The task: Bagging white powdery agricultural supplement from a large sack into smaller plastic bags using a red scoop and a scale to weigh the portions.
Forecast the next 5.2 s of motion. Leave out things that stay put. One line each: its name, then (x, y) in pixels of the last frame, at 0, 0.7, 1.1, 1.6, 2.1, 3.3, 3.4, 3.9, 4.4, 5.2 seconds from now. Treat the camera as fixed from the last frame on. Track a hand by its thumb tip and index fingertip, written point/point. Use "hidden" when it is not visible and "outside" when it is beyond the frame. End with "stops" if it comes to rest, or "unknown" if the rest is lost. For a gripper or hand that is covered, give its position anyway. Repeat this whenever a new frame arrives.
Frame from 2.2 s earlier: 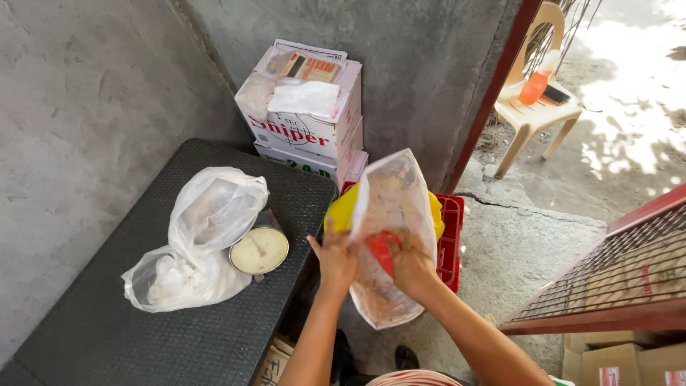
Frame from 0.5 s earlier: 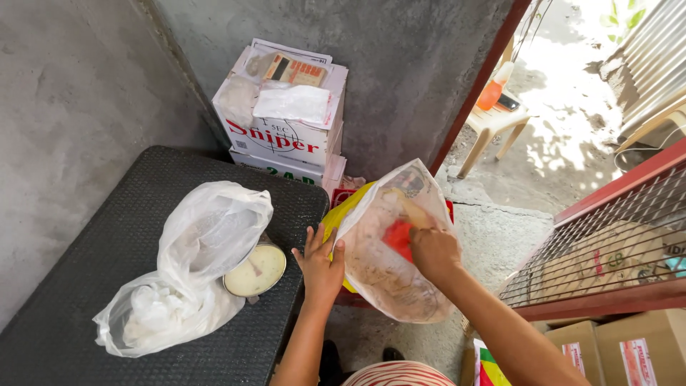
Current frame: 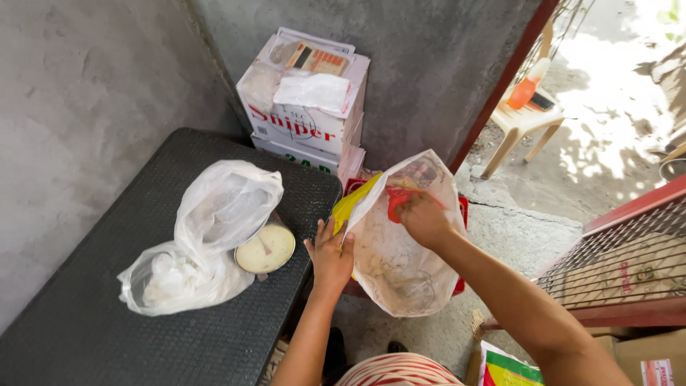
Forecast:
red plastic scoop: (398, 203) (404, 230) (388, 228) (380, 230) (407, 234) (204, 218) (203, 216) (264, 222) (414, 225) (408, 259)
large yellow and white sack: (401, 234) (403, 227) (402, 231) (398, 229) (394, 224) (389, 228) (389, 228) (389, 228) (389, 228) (400, 217)
left hand: (352, 236)/(346, 224) (355, 240)/(346, 223) (355, 238)/(349, 223) (351, 238)/(346, 221) (353, 241)/(343, 220) (235, 272)/(219, 253) (233, 271)/(218, 252) (237, 263)/(226, 243) (353, 255)/(352, 237) (363, 225)/(343, 204)
right hand: (408, 218)/(407, 216) (419, 239)/(420, 232) (402, 237)/(403, 229) (393, 238)/(394, 229) (428, 249)/(436, 241) (216, 214)/(215, 202) (215, 211)/(212, 203) (279, 220)/(290, 218) (433, 241)/(433, 238) (418, 265)/(428, 259)

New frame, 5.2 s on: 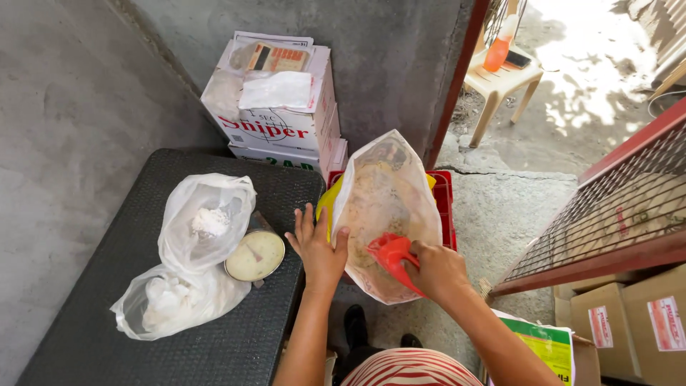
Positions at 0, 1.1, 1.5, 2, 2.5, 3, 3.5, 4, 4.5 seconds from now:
red plastic scoop: (394, 256) (380, 227) (373, 224) (382, 230) (395, 238) (349, 248) (243, 264) (186, 245) (194, 224)
left hand: (346, 228)/(324, 209) (337, 226)/(333, 208) (336, 228)/(333, 209) (340, 231)/(331, 210) (346, 246)/(330, 220) (298, 271)/(275, 248) (198, 309)/(170, 289) (181, 316)/(156, 297) (190, 301)/(163, 284)
right hand: (404, 262)/(414, 254) (388, 236)/(396, 227) (382, 234)/(388, 229) (394, 241)/(403, 233) (412, 255)/(421, 246) (371, 260)/(381, 252) (265, 273)/(272, 261) (188, 237)/(192, 225) (203, 214)/(208, 204)

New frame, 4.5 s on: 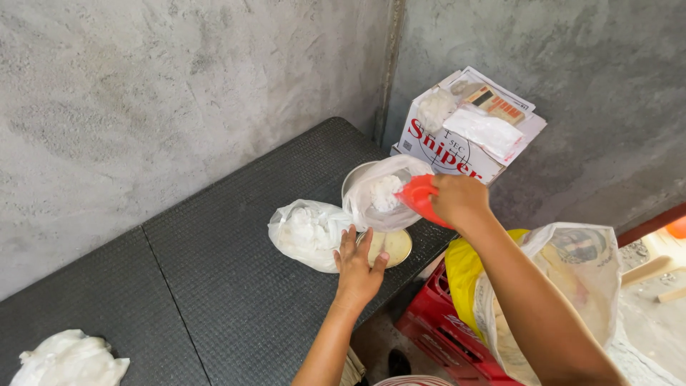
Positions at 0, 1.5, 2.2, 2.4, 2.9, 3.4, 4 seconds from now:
red plastic scoop: (420, 198) (572, 352) (550, 307) (537, 316) (543, 298) (546, 294) (630, 315)
large yellow and white sack: (541, 298) (542, 282) (539, 283) (545, 276) (545, 289) (545, 297) (542, 294)
left hand: (385, 256)/(369, 229) (477, 309)/(520, 323) (506, 317)/(483, 296) (512, 302)/(482, 272) (504, 280)/(488, 255) (503, 289)/(486, 265) (508, 279)/(484, 248)
right hand: (435, 195)/(438, 189) (596, 369)/(598, 358) (574, 314)/(573, 313) (555, 317)/(554, 319) (555, 309)/(567, 305) (561, 307)/(569, 302) (663, 336)/(674, 333)

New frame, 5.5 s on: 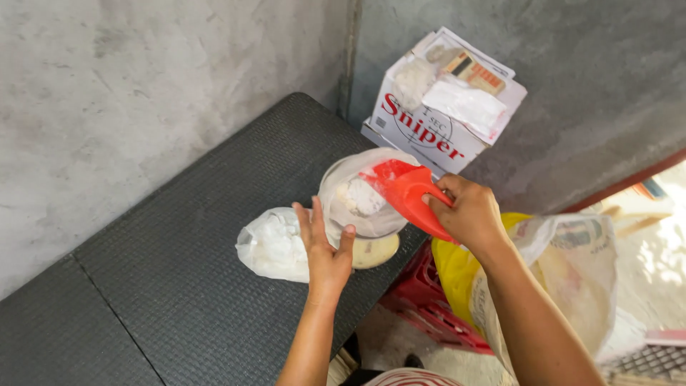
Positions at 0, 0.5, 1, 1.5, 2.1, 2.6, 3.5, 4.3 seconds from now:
red plastic scoop: (412, 193) (547, 258) (625, 327) (591, 275) (570, 256) (557, 249) (631, 305) (564, 254)
large yellow and white sack: (538, 281) (538, 281) (538, 281) (566, 270) (566, 273) (565, 276) (581, 266) (560, 268)
left hand: (354, 227)/(319, 198) (480, 269)/(449, 223) (551, 292)/(526, 246) (547, 259)/(527, 224) (537, 253)/(529, 225) (535, 252)/(526, 226) (568, 277)/(547, 238) (448, 262)/(433, 234)
right hand: (428, 201)/(436, 193) (572, 268)/(573, 274) (637, 350)/(647, 347) (591, 299)/(604, 294) (583, 276)/(585, 272) (567, 267)/(569, 265) (650, 325)/(657, 322) (595, 267)/(596, 261)

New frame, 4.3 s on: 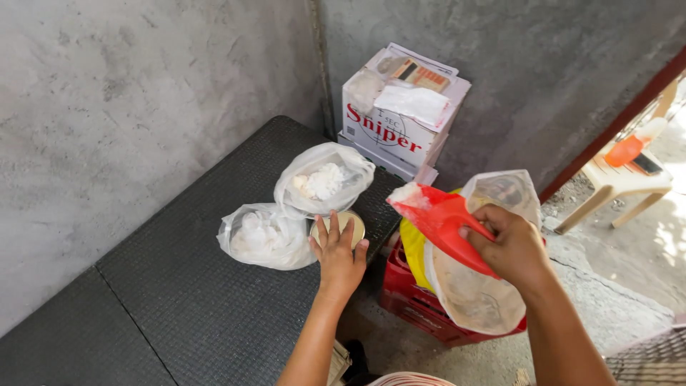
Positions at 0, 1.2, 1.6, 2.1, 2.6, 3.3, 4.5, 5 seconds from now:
red plastic scoop: (445, 222) (381, 196) (482, 240) (517, 269) (477, 268) (475, 257) (495, 256) (453, 247)
large yellow and white sack: (477, 255) (477, 255) (477, 255) (477, 255) (485, 238) (488, 251) (483, 243) (488, 249)
left hand: (364, 243)/(351, 220) (360, 256)/(355, 232) (433, 278)/(428, 253) (452, 277)/(447, 248) (443, 262)/(444, 234) (440, 249)/(454, 233) (461, 266)/(459, 236) (401, 268)/(390, 237)
right hand: (467, 230)/(472, 225) (390, 203)/(396, 200) (503, 250)/(503, 251) (528, 283)/(533, 276) (485, 284)/(495, 278) (484, 273)/(496, 261) (515, 284)/(525, 276) (479, 266)/(487, 257)

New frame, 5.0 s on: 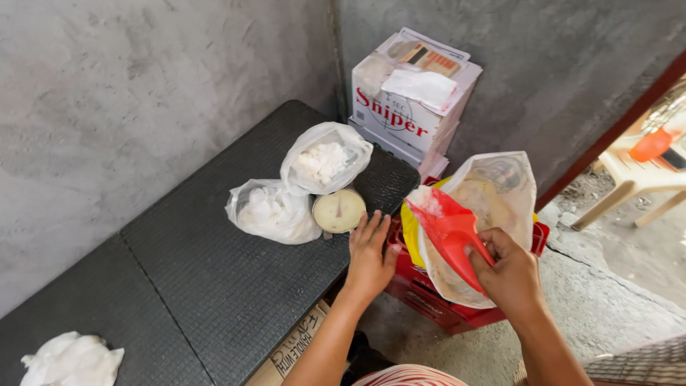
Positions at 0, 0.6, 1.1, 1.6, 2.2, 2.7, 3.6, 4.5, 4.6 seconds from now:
red plastic scoop: (450, 232) (342, 163) (377, 169) (485, 217) (499, 241) (472, 286) stops
thin translucent plastic bag: (326, 159) (326, 159) (326, 159) (326, 159) (326, 159) (326, 159) (340, 170) (326, 151) (323, 168)
left hand: (396, 248)/(387, 217) (335, 215)/(328, 192) (337, 228)/(325, 203) (454, 276)/(439, 244) (467, 292)/(448, 260) (360, 253)/(339, 228) (308, 204)/(304, 190) (337, 230)/(299, 212) (348, 230)/(293, 216)
right hand: (471, 249)/(481, 241) (347, 161)/(350, 150) (385, 168)/(395, 157) (519, 221)/(526, 212) (527, 234)/(529, 217) (418, 217)/(420, 199) (383, 159)/(387, 146) (301, 101)/(291, 95) (274, 120)/(263, 113)

